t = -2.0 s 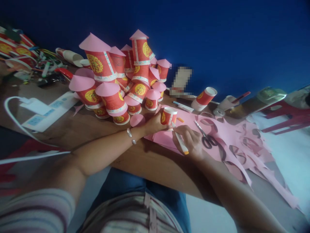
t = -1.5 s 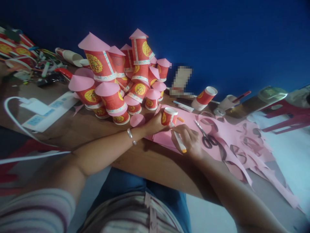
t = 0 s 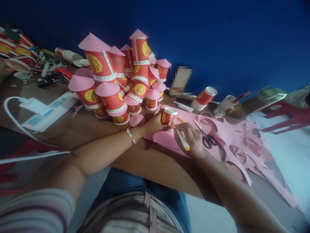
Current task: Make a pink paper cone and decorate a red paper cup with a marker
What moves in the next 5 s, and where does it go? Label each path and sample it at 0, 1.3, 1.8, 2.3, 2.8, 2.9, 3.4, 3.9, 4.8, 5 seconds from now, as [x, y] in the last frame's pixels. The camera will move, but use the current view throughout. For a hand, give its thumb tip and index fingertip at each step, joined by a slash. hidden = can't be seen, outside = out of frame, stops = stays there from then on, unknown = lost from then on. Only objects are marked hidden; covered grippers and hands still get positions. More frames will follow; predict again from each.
white marker with orange end: [183, 140] [187, 134] [181, 128] stops
left hand: [178, 130]/[169, 117] [174, 126]/[171, 116] [171, 120]/[172, 113] [171, 118]/[172, 109] [170, 116]/[173, 111] [170, 117]/[173, 112] [170, 120]/[173, 111] [168, 116]/[173, 108] [169, 113]/[171, 111] [166, 111]/[171, 110]
right hand: [177, 131]/[173, 127] [181, 128]/[178, 123] [176, 127]/[175, 119] [178, 125]/[177, 119] [178, 125]/[178, 119] [178, 125]/[178, 119] [177, 126]/[177, 119] [176, 125]/[177, 118] [172, 127]/[176, 119] [175, 125]/[176, 120]

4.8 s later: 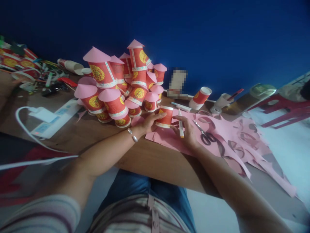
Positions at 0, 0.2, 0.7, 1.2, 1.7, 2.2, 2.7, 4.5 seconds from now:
red paper cup with gold emblem: [165, 117] [164, 116] [163, 115] [159, 112] [162, 114] [162, 114] [163, 116] [164, 117]
white marker with orange end: [181, 126] [182, 126] [183, 130] [181, 129] [183, 130] [183, 140] [180, 146] [183, 146]
left hand: [167, 114]/[170, 111] [165, 112]/[169, 111] [162, 110]/[166, 111] [157, 106]/[166, 108] [160, 109]/[166, 109] [164, 111]/[163, 112] [166, 114]/[165, 111] [165, 114]/[168, 110]
right hand: [172, 126]/[175, 119] [174, 125]/[175, 119] [175, 127]/[173, 120] [175, 126]/[173, 121] [175, 127]/[174, 121] [172, 134]/[170, 130] [169, 138]/[167, 137] [170, 136]/[169, 136]

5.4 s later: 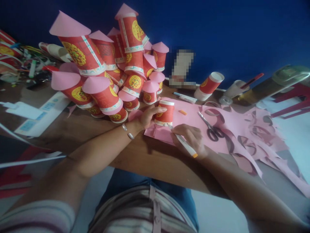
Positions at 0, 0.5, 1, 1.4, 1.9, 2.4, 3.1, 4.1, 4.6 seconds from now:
red paper cup with gold emblem: [165, 112] [165, 112] [164, 112] [164, 111] [163, 112] [164, 112] [166, 115] [167, 115] [170, 123]
white marker with orange end: [186, 145] [186, 145] [182, 150] [186, 116] [184, 114] [183, 115] [182, 117] [180, 119] [180, 122]
left hand: [167, 109]/[170, 104] [169, 110]/[172, 104] [167, 109]/[171, 103] [167, 109]/[168, 102] [168, 110]/[168, 102] [169, 111]/[169, 102] [173, 116]/[171, 103] [173, 121]/[175, 103] [168, 105]/[173, 106]
right hand: [172, 133]/[171, 134] [173, 132]/[171, 133] [169, 139]/[166, 138] [177, 122]/[182, 104] [178, 120]/[180, 103] [176, 119]/[180, 103] [178, 119]/[176, 107] [176, 122]/[176, 112] [178, 121]/[177, 111]

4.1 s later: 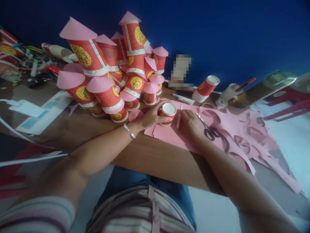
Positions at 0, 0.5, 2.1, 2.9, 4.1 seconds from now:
red paper cup with gold emblem: [167, 115] [170, 122] stops
white marker with orange end: [179, 119] [179, 122] hidden [173, 105] hidden
left hand: [172, 120]/[174, 104] [168, 105]/[172, 106] [170, 107]/[170, 103] [170, 107]/[172, 106] [168, 111]/[172, 113]

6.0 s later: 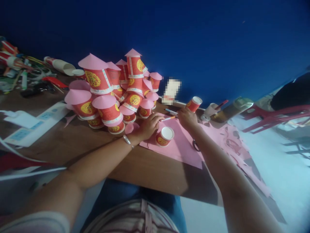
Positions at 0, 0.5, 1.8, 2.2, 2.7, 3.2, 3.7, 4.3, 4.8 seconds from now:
red paper cup with gold emblem: [165, 137] [165, 137] [165, 137] [163, 128] [161, 127] [158, 126] stops
white marker with green end: [172, 113] [172, 112] [186, 121] [189, 119] [174, 132] [171, 137] [172, 146] stops
left hand: [158, 122]/[165, 119] [158, 123]/[164, 120] [165, 129]/[167, 122] [165, 129]/[167, 121] [163, 125]/[164, 128] [161, 119]/[163, 118] [162, 120]/[161, 120] [164, 122]/[163, 120] [161, 120]/[161, 119]
right hand: [178, 114]/[177, 115] [176, 111]/[177, 111] [180, 121]/[180, 117] [191, 116]/[190, 119] [172, 134]/[169, 136] [164, 141]/[162, 142] [165, 144]/[164, 144] [164, 143]/[163, 144] [163, 145]/[161, 146]

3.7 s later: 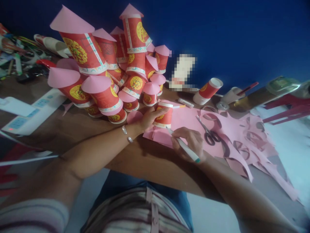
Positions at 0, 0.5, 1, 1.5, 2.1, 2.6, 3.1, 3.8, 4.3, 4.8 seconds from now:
white marker with green end: [186, 148] [184, 147] [183, 150] [179, 149] [184, 151] [186, 148] [185, 147] [184, 147] [184, 151] [179, 149]
right hand: [172, 137]/[171, 139] [171, 136]/[169, 138] [170, 138]/[167, 140] [166, 141]/[165, 139] [171, 137]/[170, 138] [174, 134]/[173, 136] [173, 133]/[172, 135] [172, 133]/[171, 136] [172, 137]/[170, 140] [169, 137]/[167, 139]

